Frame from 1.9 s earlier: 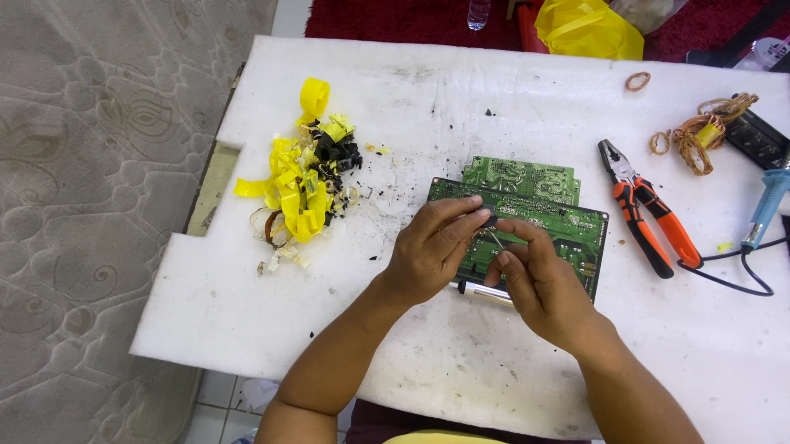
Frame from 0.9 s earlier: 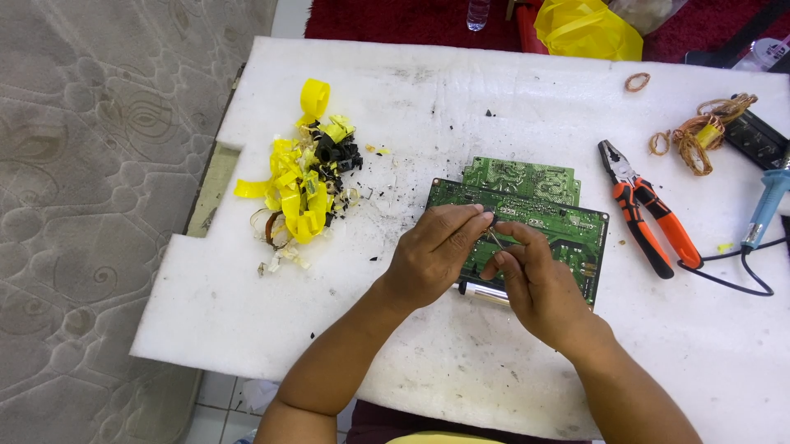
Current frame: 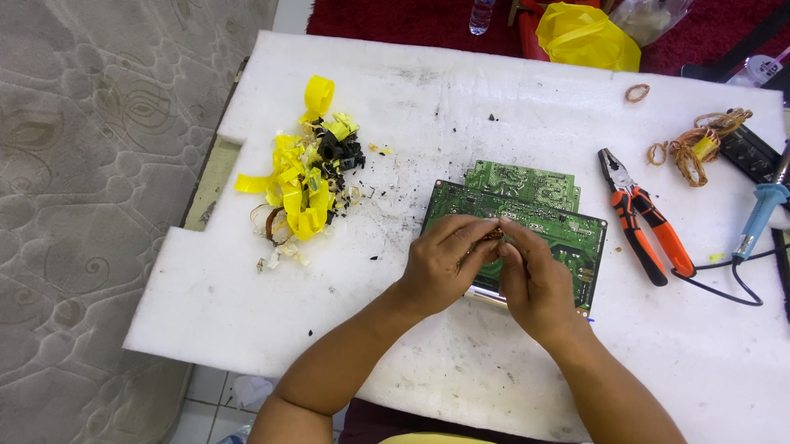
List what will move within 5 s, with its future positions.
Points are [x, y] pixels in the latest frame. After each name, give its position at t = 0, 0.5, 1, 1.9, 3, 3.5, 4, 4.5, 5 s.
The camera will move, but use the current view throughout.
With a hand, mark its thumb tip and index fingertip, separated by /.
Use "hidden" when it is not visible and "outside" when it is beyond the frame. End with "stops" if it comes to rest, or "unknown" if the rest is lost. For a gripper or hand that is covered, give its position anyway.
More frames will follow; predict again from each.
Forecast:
small black inductor with copper winding: [494, 233] [487, 218] [486, 219] [489, 221] [490, 219] [472, 207] [490, 216] [521, 183] [504, 168]
screwdriver with black and yellow handle: [502, 247] [502, 244] [508, 253] [506, 245] [498, 242] [516, 227] [519, 228] [572, 185] [543, 182]
left hand: [493, 238]/[496, 219] [482, 226]/[486, 205] [481, 228]/[484, 209] [481, 233]/[489, 208] [484, 230]/[489, 208] [470, 216]/[471, 198] [486, 224]/[493, 204] [513, 190]/[519, 169] [497, 173]/[497, 153]
right hand: [511, 253]/[506, 224] [502, 255]/[500, 221] [512, 250]/[500, 224] [509, 256]/[509, 216] [503, 250]/[501, 207] [517, 237]/[510, 207] [499, 227]/[497, 216] [541, 187]/[536, 185] [547, 193]/[539, 148]

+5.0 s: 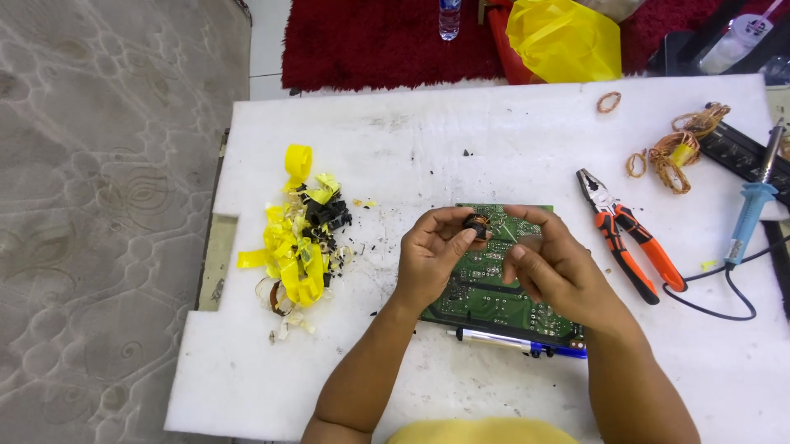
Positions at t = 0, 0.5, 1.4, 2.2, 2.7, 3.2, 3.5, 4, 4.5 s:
screwdriver with black and yellow handle: [515, 242] [502, 246] [500, 246] [513, 264] [514, 273] [518, 286] [521, 289] [520, 292] [503, 276]
right hand: [519, 253]/[506, 209] [506, 253]/[490, 223] [500, 252]/[488, 224] [500, 245]/[483, 217] [496, 248]/[480, 213] [500, 245]/[476, 211] [502, 245]/[474, 210] [502, 243]/[476, 209] [495, 244]/[484, 213]

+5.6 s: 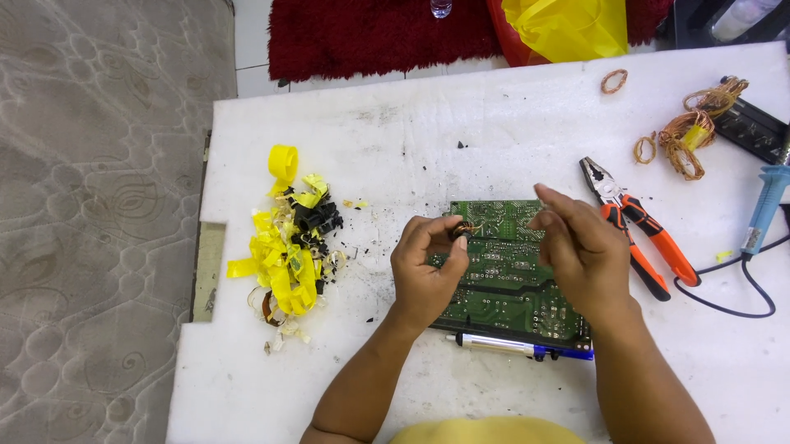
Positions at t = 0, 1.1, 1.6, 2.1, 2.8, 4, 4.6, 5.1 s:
screwdriver with black and yellow handle: hidden [495, 254] [488, 250] [489, 262] [491, 280] [492, 275] [497, 297] [497, 294]
left hand: [461, 241]/[458, 219] [464, 239]/[470, 215] [463, 236]/[467, 218] [461, 236]/[457, 214] [459, 234]/[463, 229] [465, 237]/[462, 221] [462, 236]/[461, 240] [457, 236]/[452, 239]
right hand: [548, 220]/[539, 190] [504, 263]/[482, 228] [498, 255]/[479, 230] [495, 252]/[472, 227] [487, 254]/[470, 222] [488, 256]/[481, 209] [486, 253]/[468, 226] [485, 251]/[467, 227]

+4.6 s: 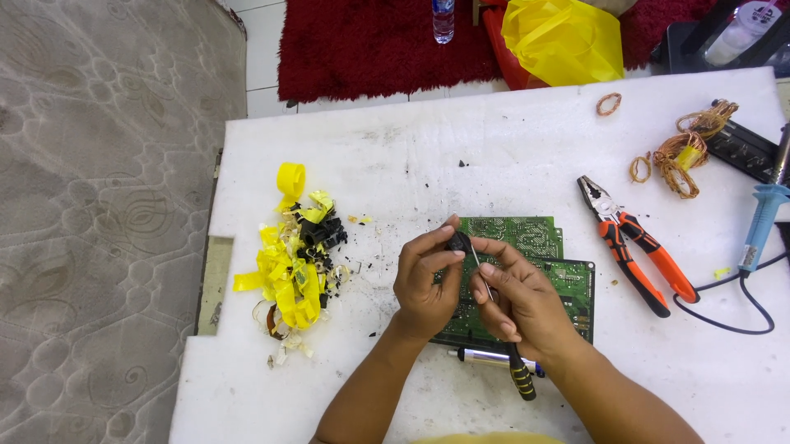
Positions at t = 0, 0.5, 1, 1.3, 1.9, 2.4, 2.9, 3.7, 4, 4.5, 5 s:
screwdriver with black and yellow handle: [499, 311] [499, 308] [499, 303] [500, 297] [508, 255] [483, 264] [487, 262] [485, 269] [472, 280] [488, 278] [494, 271]
left hand: [464, 251]/[463, 255] [459, 250]/[454, 254] [459, 250]/[458, 252] [460, 250]/[459, 250] [459, 250]/[451, 230] [464, 254]/[454, 241] [464, 254]/[457, 238] [449, 246]/[457, 221] [444, 244]/[452, 220] [456, 249]/[472, 229] [454, 247]/[472, 228]
right hand: [488, 268]/[470, 242] [487, 266]/[469, 242] [491, 265]/[472, 240] [494, 264]/[478, 239] [517, 264]/[508, 228] [492, 272]/[481, 239] [499, 266]/[479, 242] [499, 276]/[486, 230] [484, 285]/[470, 240] [501, 285]/[482, 254] [502, 285]/[487, 249]

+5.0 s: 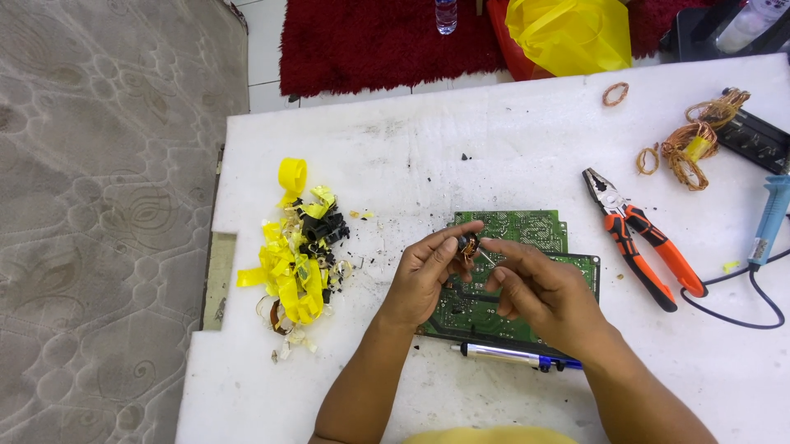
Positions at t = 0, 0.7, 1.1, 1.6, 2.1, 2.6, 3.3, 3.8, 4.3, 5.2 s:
small black inductor with copper winding: [468, 248] [465, 249] [463, 252] [464, 248] [467, 244] [466, 245] [469, 244] [448, 232] [472, 241] [471, 245]
screwdriver with black and yellow handle: [495, 265] [490, 269] [486, 274] [483, 265] [491, 260] [496, 261] [508, 252] [555, 253] [507, 251] [496, 262]
left hand: [454, 241]/[472, 222] [454, 240]/[475, 221] [448, 244]/[473, 228] [450, 240]/[476, 222] [451, 239]/[472, 218] [451, 243]/[468, 221] [473, 252]/[466, 233] [452, 237]/[446, 224] [471, 249]/[472, 244] [474, 245]/[474, 233]
right hand: [503, 279]/[488, 243] [500, 281]/[484, 244] [497, 285]/[478, 246] [493, 273]/[473, 246] [499, 266]/[481, 240] [505, 269]/[486, 242] [521, 261]/[504, 236] [575, 248]/[572, 219] [506, 262]/[505, 244] [501, 261]/[500, 266]

